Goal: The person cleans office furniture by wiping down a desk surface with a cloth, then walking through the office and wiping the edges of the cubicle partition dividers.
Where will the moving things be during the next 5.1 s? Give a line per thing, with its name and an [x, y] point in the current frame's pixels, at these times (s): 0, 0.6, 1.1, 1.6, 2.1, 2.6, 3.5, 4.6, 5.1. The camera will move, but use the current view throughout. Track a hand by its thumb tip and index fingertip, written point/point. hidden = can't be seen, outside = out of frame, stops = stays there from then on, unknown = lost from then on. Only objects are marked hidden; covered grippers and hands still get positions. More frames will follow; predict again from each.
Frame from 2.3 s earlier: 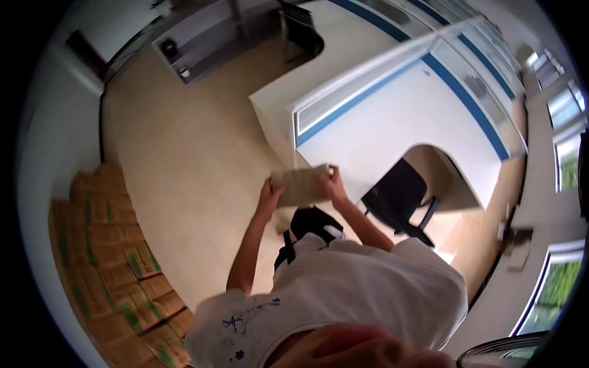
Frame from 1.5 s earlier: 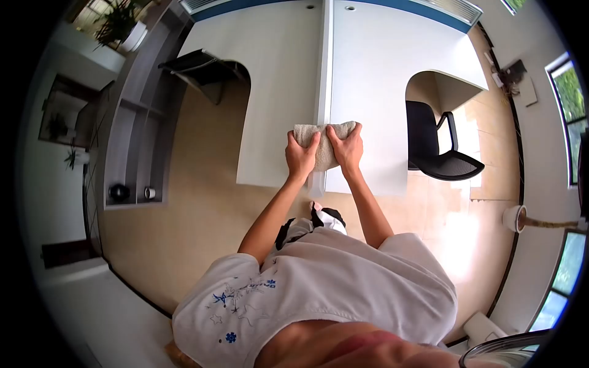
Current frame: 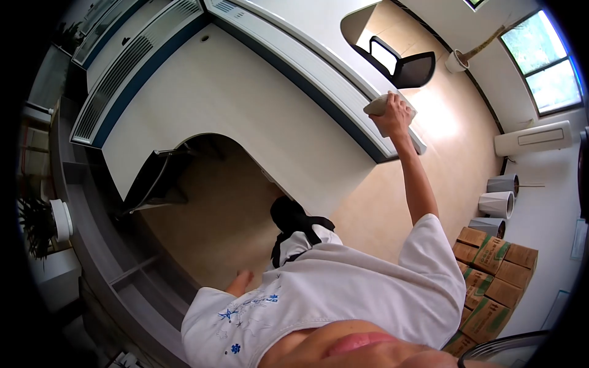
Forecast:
folded beige cloth: [383, 109] [358, 82] [307, 40] outside outside [255, 6] [134, 234] [62, 187] [62, 134]
left hand: [251, 265]/[253, 267] [243, 123]/[242, 123] [185, 107]/[179, 100] [191, 75]/[184, 69] [192, 75]/[183, 69] [211, 90]/[213, 93] [133, 244]/[137, 244] [61, 190]/[61, 186] [57, 134]/[59, 127]
right hand: [374, 113]/[390, 92] [352, 90]/[364, 67] [299, 47]/[314, 27] outside outside [245, 4]/[258, 0] [126, 234]/[132, 231] [73, 179]/[78, 175] [64, 132]/[70, 130]

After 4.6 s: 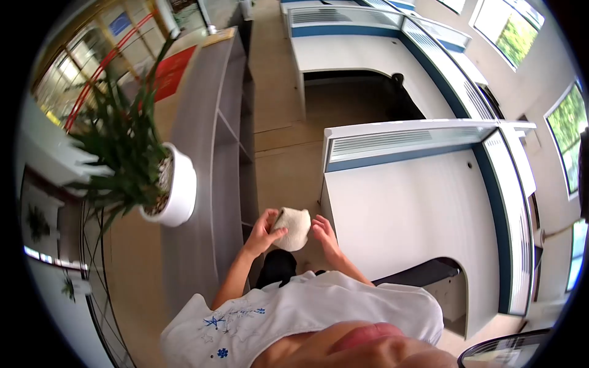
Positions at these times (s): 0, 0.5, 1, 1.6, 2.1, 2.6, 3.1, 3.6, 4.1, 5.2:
folded beige cloth: [292, 228] [335, 129] [346, 128] [358, 122] [400, 112] [456, 121] [489, 121] [482, 121] [408, 79] [264, 29]
left hand: [287, 230]/[282, 217] [322, 116]/[327, 106] [352, 117]/[350, 119] [360, 115]/[360, 120] [398, 108]/[397, 114] [454, 117]/[451, 119] [488, 115]/[484, 117] [479, 114]/[475, 118] [400, 79]/[398, 78] [257, 30]/[256, 31]
right hand: [316, 225]/[315, 217] [355, 139]/[353, 141] [358, 127]/[357, 136] [370, 119]/[373, 137] [413, 109]/[417, 121] [468, 118]/[470, 129] [499, 118]/[497, 130] [491, 116]/[492, 131] [416, 73]/[425, 76] [273, 28]/[272, 24]

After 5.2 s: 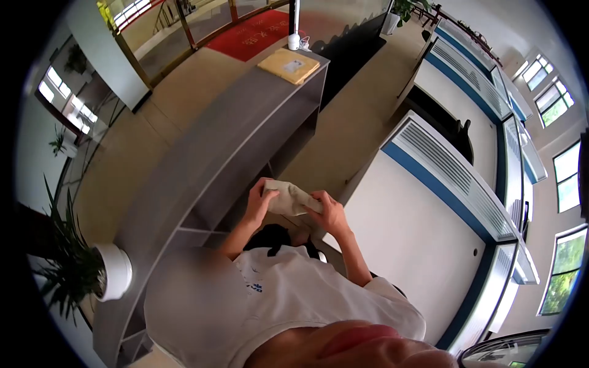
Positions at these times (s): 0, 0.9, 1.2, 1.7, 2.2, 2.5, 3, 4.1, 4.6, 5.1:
folded beige cloth: [291, 199] [347, 101] [387, 93] [424, 111] [430, 117] [435, 119] [474, 158] [514, 225] [496, 177] [454, 72]
left hand: [276, 191]/[276, 186] [352, 89]/[353, 89] [389, 82]/[390, 83] [434, 100]/[440, 101] [434, 112]/[442, 119] [438, 113]/[446, 122] [467, 148]/[479, 158] [512, 221]/[519, 223] [489, 172]/[497, 179] [448, 74]/[454, 71]
right hand: [308, 210]/[316, 197] [351, 115]/[359, 113] [389, 108]/[396, 106] [427, 124]/[427, 134] [437, 130]/[434, 141] [444, 133]/[441, 142] [479, 174]/[475, 180] [518, 230]/[513, 240] [503, 181]/[504, 187] [457, 71]/[465, 74]

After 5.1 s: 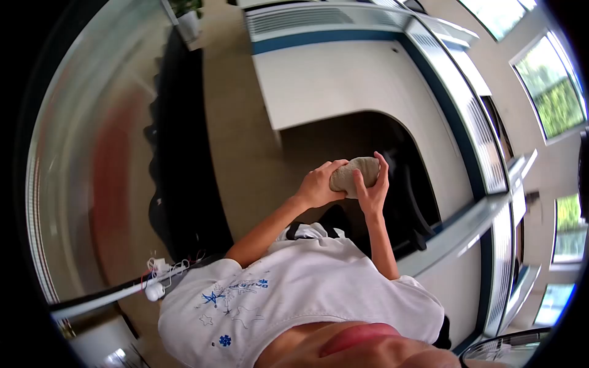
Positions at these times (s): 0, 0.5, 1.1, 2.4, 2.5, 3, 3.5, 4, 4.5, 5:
folded beige cloth: [354, 176] [246, 113] [203, 63] [287, 4] [288, 3] [291, 0] outside [397, 4] [405, 6] [396, 6]
left hand: [346, 195]/[349, 163] [239, 125]/[235, 96] [200, 71]/[199, 70] [294, 1]/[295, 8] [295, 1]/[295, 8] [292, 1]/[293, 6] outside [331, 7]/[336, 9] [334, 2]/[336, 5] outside/[332, 0]
right hand: [360, 172]/[379, 156] [249, 106]/[252, 108] [208, 54]/[207, 48] outside/[303, 6] outside/[305, 6] outside outside [396, 3]/[404, 7] [404, 3]/[413, 10] [397, 1]/[400, 10]

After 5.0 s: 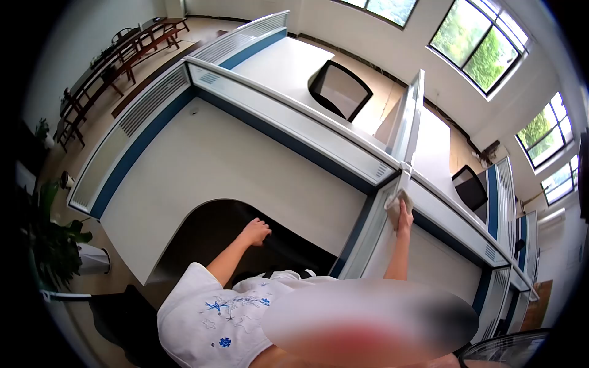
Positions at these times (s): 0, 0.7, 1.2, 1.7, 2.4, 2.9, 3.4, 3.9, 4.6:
folded beige cloth: [398, 206] [192, 236] [78, 231] [70, 222] [76, 194] [81, 174] [86, 160] [146, 88] [174, 63]
left hand: [262, 242]/[269, 234] [170, 284]/[169, 277] [156, 337]/[160, 339] [114, 316]/[118, 318] [88, 236]/[90, 237] [94, 197]/[95, 199] [110, 155]/[110, 158] [117, 135]/[117, 138] [101, 143]/[102, 146]
right hand: [402, 200]/[402, 203] [195, 235]/[191, 219] [75, 223]/[71, 222] [69, 215]/[68, 216] [73, 187]/[82, 189] [80, 168]/[87, 171] [89, 156]/[90, 157] [146, 85]/[153, 83] [170, 59]/[181, 61]

